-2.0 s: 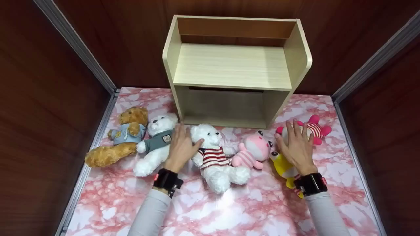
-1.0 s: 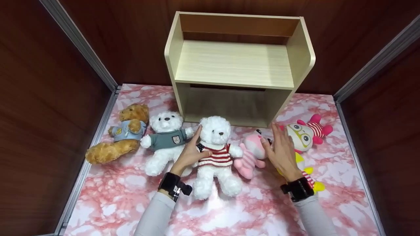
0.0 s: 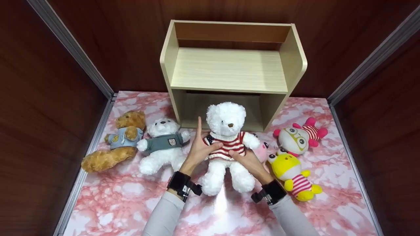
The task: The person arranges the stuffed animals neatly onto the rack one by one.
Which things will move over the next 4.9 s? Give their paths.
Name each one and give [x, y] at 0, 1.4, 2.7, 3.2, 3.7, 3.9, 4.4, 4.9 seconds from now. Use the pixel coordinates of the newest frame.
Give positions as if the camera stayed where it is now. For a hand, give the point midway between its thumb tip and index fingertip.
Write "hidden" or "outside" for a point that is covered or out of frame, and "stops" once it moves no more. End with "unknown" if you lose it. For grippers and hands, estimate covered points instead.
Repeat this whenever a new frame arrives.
white teddy bear in red striped sweater: [226, 146] [241, 109] [245, 104] stops
left hand: [214, 128] [221, 149] [220, 156] [221, 156] [220, 155] [222, 152] [199, 132] [162, 130]
right hand: [233, 146] [250, 108] [254, 103] [255, 106] [260, 113] [259, 121] [257, 128] [258, 131]

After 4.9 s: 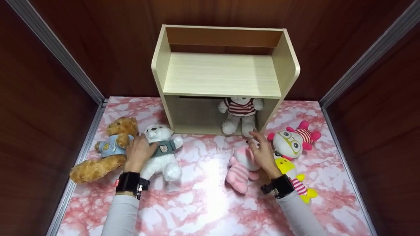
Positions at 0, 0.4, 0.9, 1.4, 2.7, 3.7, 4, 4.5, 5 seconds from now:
white teddy bear in green sweater: [161, 149] [159, 151] [168, 158] [200, 156] [212, 143] [200, 135] [195, 129] [199, 122] [200, 112]
left hand: [155, 136] [158, 146] [168, 151] [199, 148] [194, 139] [195, 139] [190, 133] [193, 125] [194, 115]
right hand: [253, 135] [250, 137] [245, 139] [223, 142] [228, 137] [225, 129] [236, 123] [235, 126] [237, 126]

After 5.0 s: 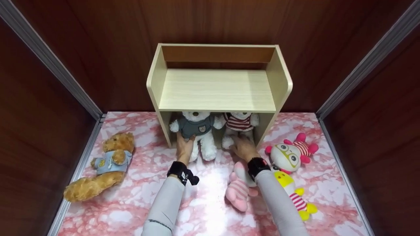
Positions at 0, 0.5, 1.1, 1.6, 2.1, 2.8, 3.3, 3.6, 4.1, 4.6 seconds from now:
white teddy bear in green sweater: [196, 127] [202, 122] [209, 120] [214, 122] [208, 122] stops
left hand: [191, 129] [194, 123] [202, 117] [208, 122] [204, 125] [197, 143] [176, 151] [161, 156] [139, 153] [116, 155]

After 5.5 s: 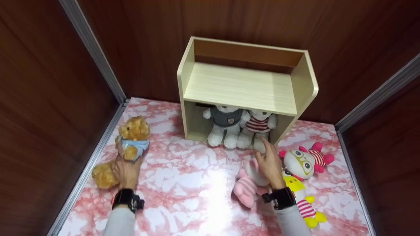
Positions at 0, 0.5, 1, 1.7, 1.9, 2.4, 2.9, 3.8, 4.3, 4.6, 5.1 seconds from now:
brown teddy bear in blue shirt: [130, 150] [145, 147] [160, 151] [186, 153] [189, 155] [197, 157] [205, 156] [206, 165] [192, 161] [184, 160] [181, 161]
left hand: [135, 147] [151, 145] [165, 150] [186, 155] [188, 156] [201, 162] [206, 159] [205, 162] [193, 159] [186, 156] [183, 157]
right hand: [262, 140] [261, 142] [254, 144] [228, 143] [226, 144] [225, 145] [236, 143] [225, 139] [224, 132] [227, 131] [218, 134]

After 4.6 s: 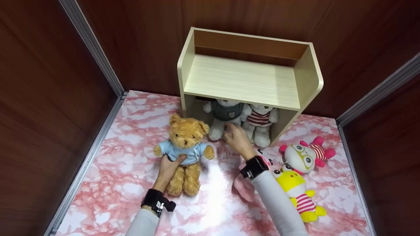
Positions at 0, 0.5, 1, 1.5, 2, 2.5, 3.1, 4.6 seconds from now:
white teddy bear in green sweater: [227, 111] [228, 112] [228, 113] [233, 114] [236, 114] [233, 115] stops
brown teddy bear in blue shirt: [184, 154] [181, 155] [184, 154] [201, 140] [207, 122] [209, 113] [208, 111] [207, 110]
left hand: [186, 150] [183, 152] [186, 152] [203, 140] [209, 120] [207, 112] [204, 110] [214, 117]
right hand: [228, 125] [219, 128] [219, 130] [229, 130] stops

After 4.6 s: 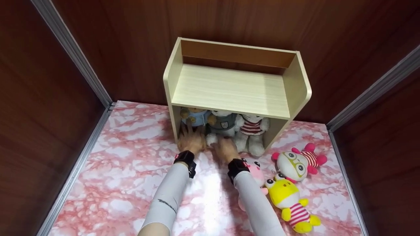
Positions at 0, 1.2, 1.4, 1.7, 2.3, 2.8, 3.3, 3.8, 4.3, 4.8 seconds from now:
pink frog plush: [253, 178] [253, 178] [253, 178] [253, 178] [253, 178] [245, 189] [244, 188] [237, 182] [233, 178] [229, 174]
left hand: [205, 126] [197, 153] [198, 154] [195, 159] [191, 164] [195, 166] [206, 168] [221, 173] [230, 182] [225, 178]
right hand: [217, 140] [215, 139] [217, 140] [222, 144] [255, 162] [251, 167] [253, 167] [250, 162] [246, 160] [247, 165]

